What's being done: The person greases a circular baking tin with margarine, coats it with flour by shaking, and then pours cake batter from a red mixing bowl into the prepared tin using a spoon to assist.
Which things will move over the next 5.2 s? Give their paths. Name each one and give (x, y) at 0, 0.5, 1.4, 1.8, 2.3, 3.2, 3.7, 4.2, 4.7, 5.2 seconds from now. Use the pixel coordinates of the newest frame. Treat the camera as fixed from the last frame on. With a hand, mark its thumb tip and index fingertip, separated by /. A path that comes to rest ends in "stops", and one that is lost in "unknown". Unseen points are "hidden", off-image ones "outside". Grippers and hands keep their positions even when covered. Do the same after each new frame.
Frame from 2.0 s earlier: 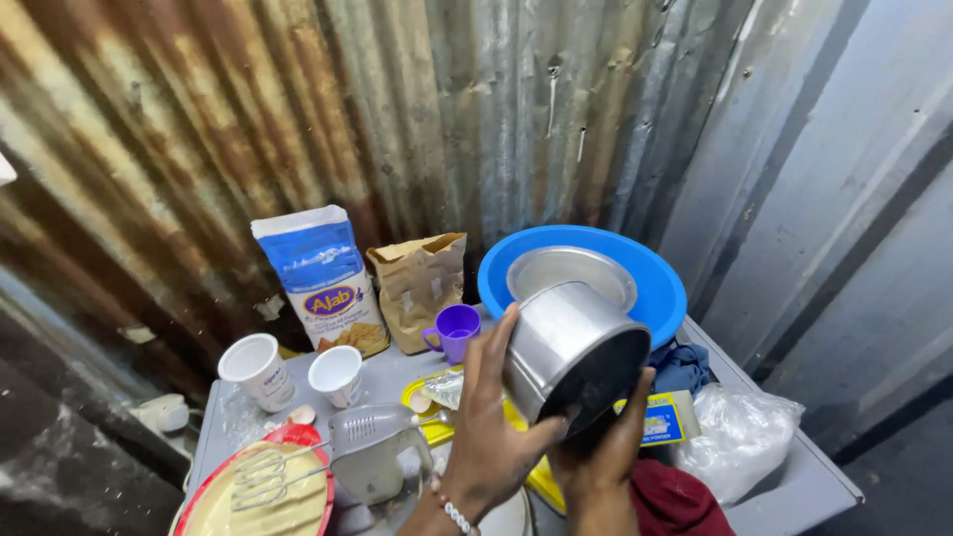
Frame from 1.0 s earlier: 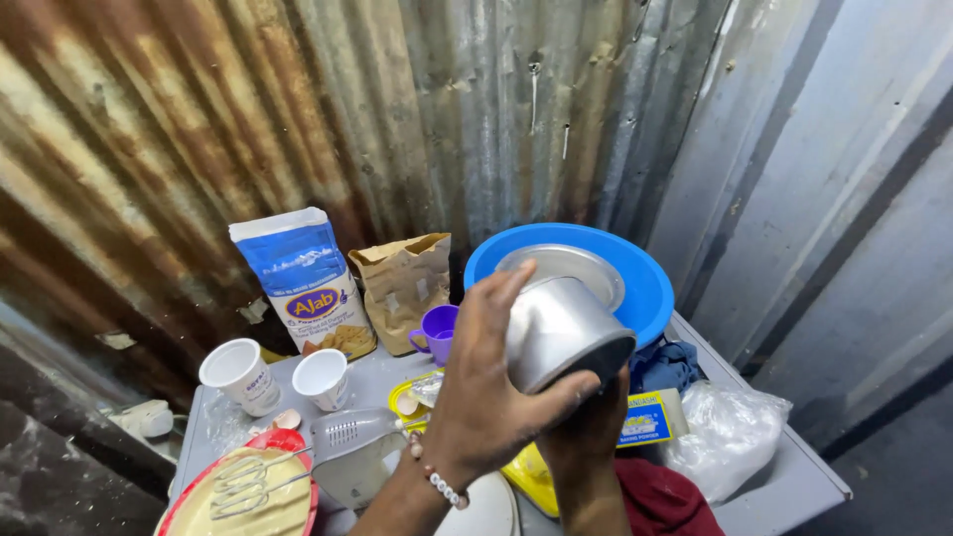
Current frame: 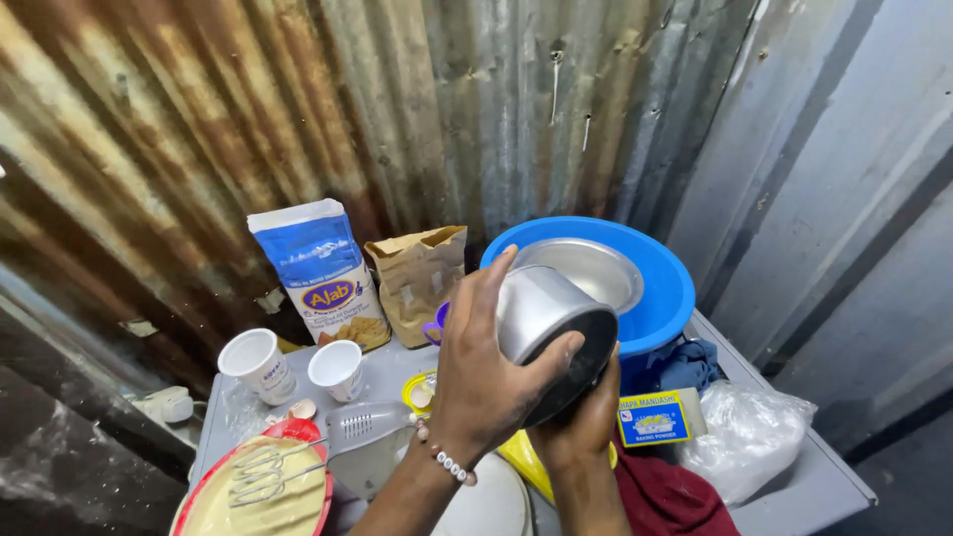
round metal baking tin: (552, 339) (542, 343) (537, 350) (502, 353) (533, 389) (556, 439) (563, 413) (523, 391) (534, 422) (511, 376)
left hand: (571, 347)/(517, 263) (551, 341)/(500, 264) (542, 351)/(500, 277) (488, 333)/(456, 286) (460, 366)/(488, 356) (499, 385)/(510, 356) (488, 403)/(505, 370) (466, 385)/(477, 357) (532, 354)/(525, 312) (502, 390)/(450, 292)
right hand: (617, 339)/(562, 314) (606, 344)/(556, 322) (609, 351)/(552, 328) (597, 356)/(544, 338) (671, 332)/(581, 315) (684, 360)/(583, 340) (696, 350)/(602, 345) (744, 356)/(663, 351) (601, 368)/(547, 345) (599, 384)/(540, 364)

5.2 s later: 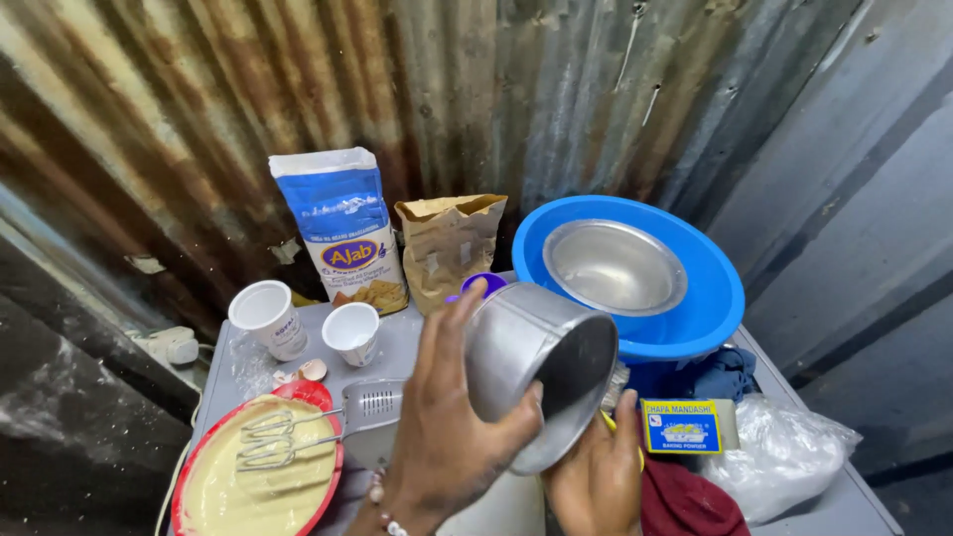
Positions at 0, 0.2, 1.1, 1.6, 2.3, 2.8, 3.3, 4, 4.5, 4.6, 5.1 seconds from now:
round metal baking tin: (541, 375) (556, 398) (534, 470) outside outside outside outside (489, 532) stops
white digital kitchen scale: (503, 509) (503, 509) (503, 509) (503, 509) (503, 509) outside outside outside (843, 528) stops
left hand: (536, 397)/(488, 282) (572, 382)/(540, 275) (468, 440)/(475, 396) outside/(350, 528) outside outside outside (441, 510)/(428, 470) (459, 500)/(430, 455) (458, 504)/(433, 452) (494, 502)/(488, 448)
right hand: (631, 391)/(565, 359) (633, 379)/(569, 338) (631, 453)/(605, 411) outside/(518, 535) outside/(559, 535) outside/(516, 531) outside outside outside outside outside/(816, 531)

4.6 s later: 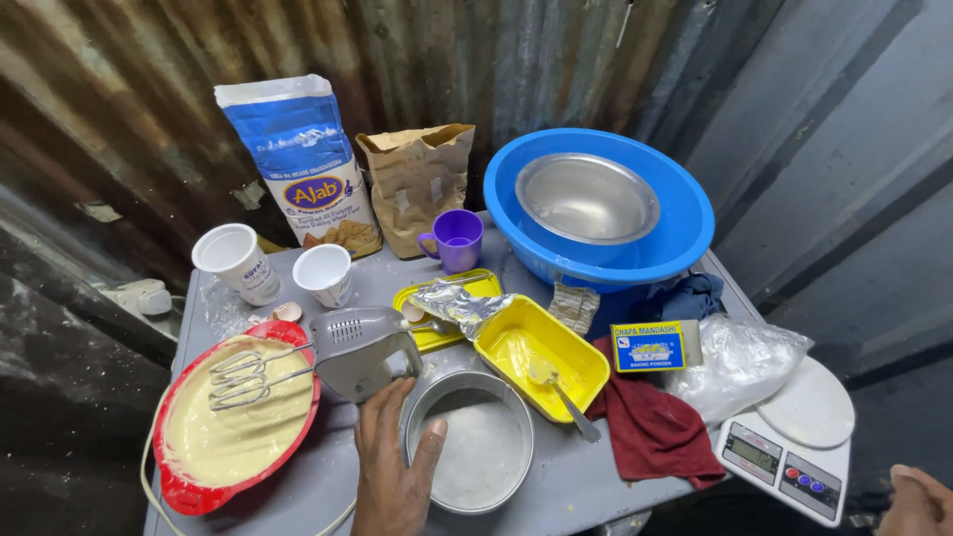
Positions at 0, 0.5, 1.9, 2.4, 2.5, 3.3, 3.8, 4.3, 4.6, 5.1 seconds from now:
left hand: (436, 425)/(411, 382) (467, 416)/(461, 369) outside outside outside unknown
right hand: (901, 464)/(916, 464) (800, 461)/(768, 432) outside unknown

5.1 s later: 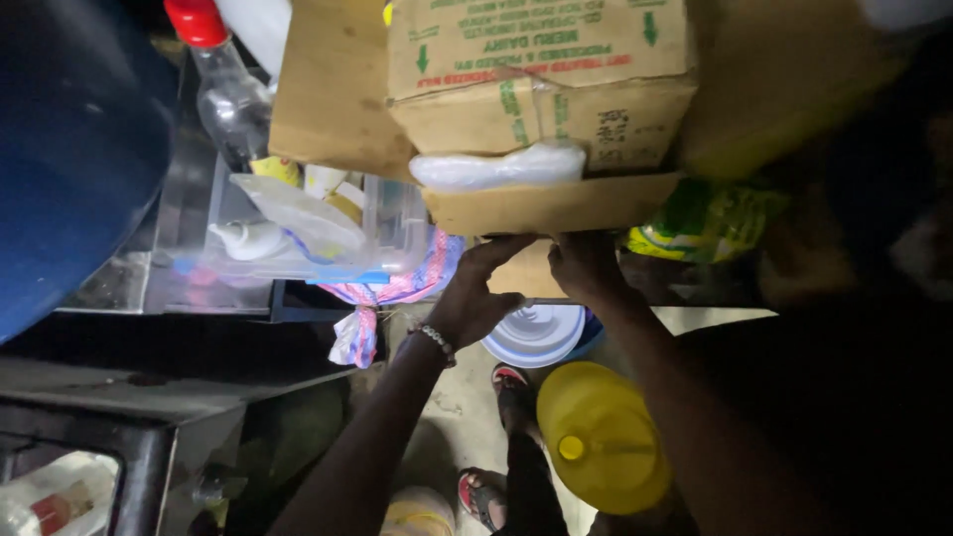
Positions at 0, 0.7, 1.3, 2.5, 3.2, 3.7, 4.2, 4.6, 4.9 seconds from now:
left hand: (526, 302)/(537, 235) (526, 304)/(533, 234) (526, 310)/(533, 241) (513, 315)/(524, 248) (514, 319)/(524, 254) stops
right hand: (555, 248)/(550, 230) (573, 245)/(576, 232) (575, 220)/(581, 219) (527, 218)/(528, 196) (536, 205)/(550, 176) (530, 219)/(537, 191) (535, 222)/(543, 190) (532, 221)/(540, 183) (553, 221)/(561, 186)

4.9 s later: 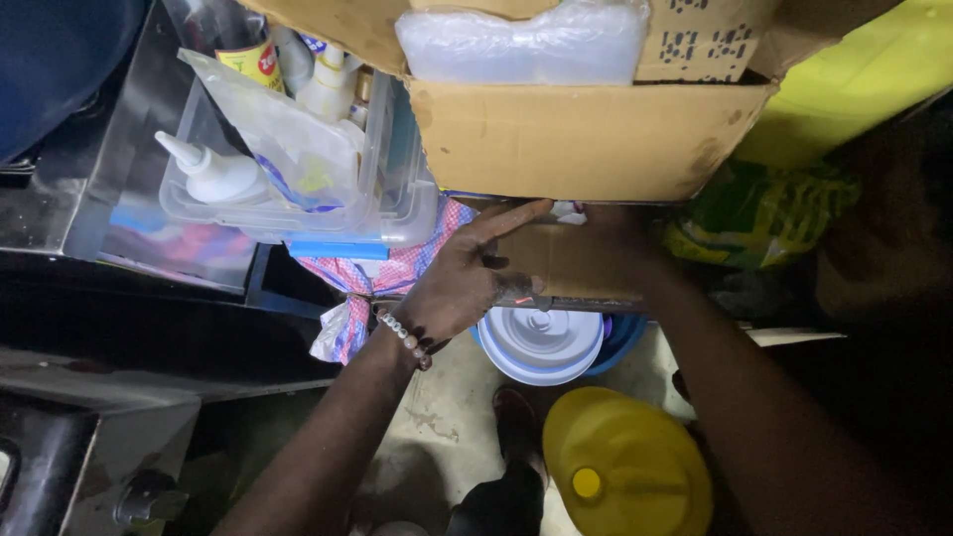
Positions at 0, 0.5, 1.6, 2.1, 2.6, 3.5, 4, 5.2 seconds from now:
white baking paper sheet: (567, 213) (563, 211) (571, 213) (587, 318) (578, 344) hidden hidden hidden
left hand: (544, 289)/(553, 206) (545, 286)/(557, 207) (542, 292)/(551, 213) (551, 292)/(542, 236) (469, 310)/(466, 262) unknown
right hand: (576, 200)/(586, 163) (569, 205)/(575, 172) (593, 214)/(591, 207) (663, 351)/(649, 320) (753, 262)/(748, 263) outside unknown

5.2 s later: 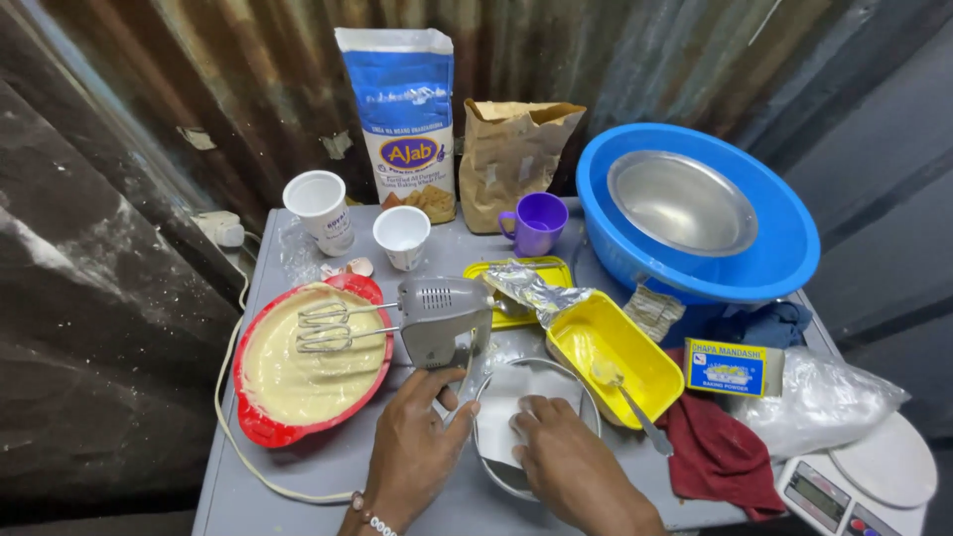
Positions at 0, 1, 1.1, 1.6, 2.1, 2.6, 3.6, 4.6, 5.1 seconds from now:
white baking paper sheet: (524, 409) (514, 423) (510, 423) (514, 430) (533, 417) (532, 410) (511, 423) (540, 404) (539, 424)
metal spoon: (637, 411) (637, 411) (637, 411) (637, 411) (637, 411) (637, 411) (637, 411) (628, 391) (628, 393)
left hand: (472, 401)/(466, 371) (472, 381)/(479, 369) (476, 382)/(483, 369) (490, 378)/(499, 363) (473, 392)/(486, 378) (467, 388)/(480, 374) (451, 394)/(463, 378) (536, 421)/(555, 402) (543, 463)/(555, 457)
right hand: (519, 444)/(514, 418) (533, 445)/(516, 397) (537, 448)/(517, 398) (539, 445)/(511, 396) (505, 446)/(507, 444) (511, 452)/(491, 466) (522, 451)/(516, 394) (622, 414)/(617, 402) (611, 426)/(603, 413)

